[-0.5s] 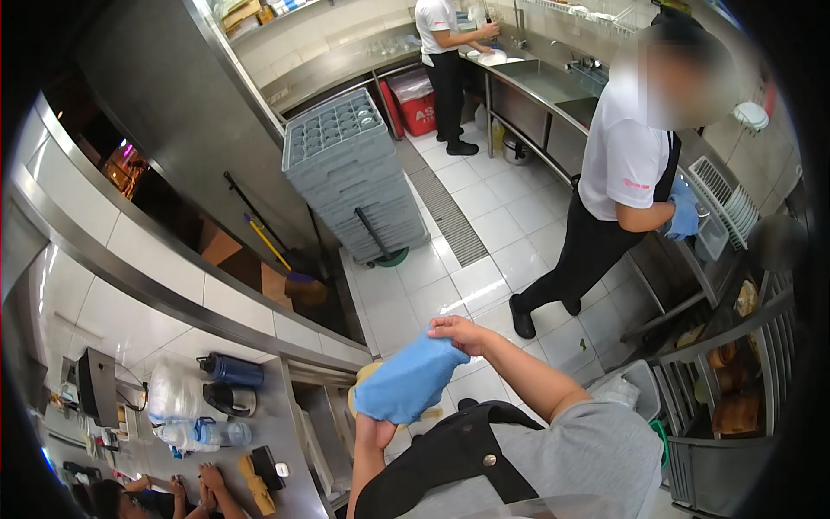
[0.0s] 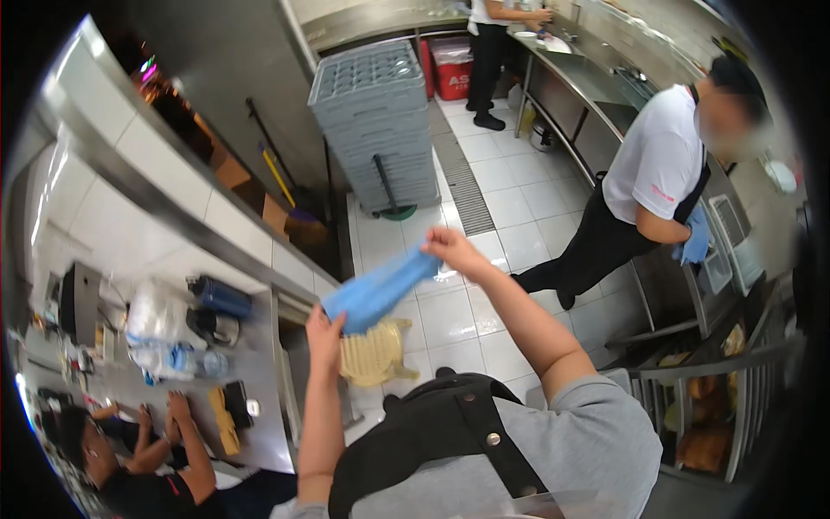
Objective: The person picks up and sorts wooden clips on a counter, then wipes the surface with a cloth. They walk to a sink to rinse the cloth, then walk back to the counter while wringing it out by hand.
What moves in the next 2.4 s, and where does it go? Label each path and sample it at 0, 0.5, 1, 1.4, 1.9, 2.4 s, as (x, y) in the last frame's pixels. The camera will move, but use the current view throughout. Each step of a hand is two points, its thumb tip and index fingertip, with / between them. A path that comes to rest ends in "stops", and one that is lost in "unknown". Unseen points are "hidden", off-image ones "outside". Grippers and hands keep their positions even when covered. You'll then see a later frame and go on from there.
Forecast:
blue cloth: (380, 289) (326, 231) (278, 265) (313, 286) (404, 333) (244, 361)
left hand: (345, 313)/(336, 298) (272, 252)/(255, 239) (221, 288)/(220, 287) (272, 280)/(266, 279) (349, 411)/(341, 405) (393, 498)/(398, 497)
right hand: (422, 247)/(426, 249) (376, 166)/(379, 161) (331, 205)/(331, 194) (325, 242)/(328, 248) (401, 324)/(402, 315) (253, 345)/(256, 335)

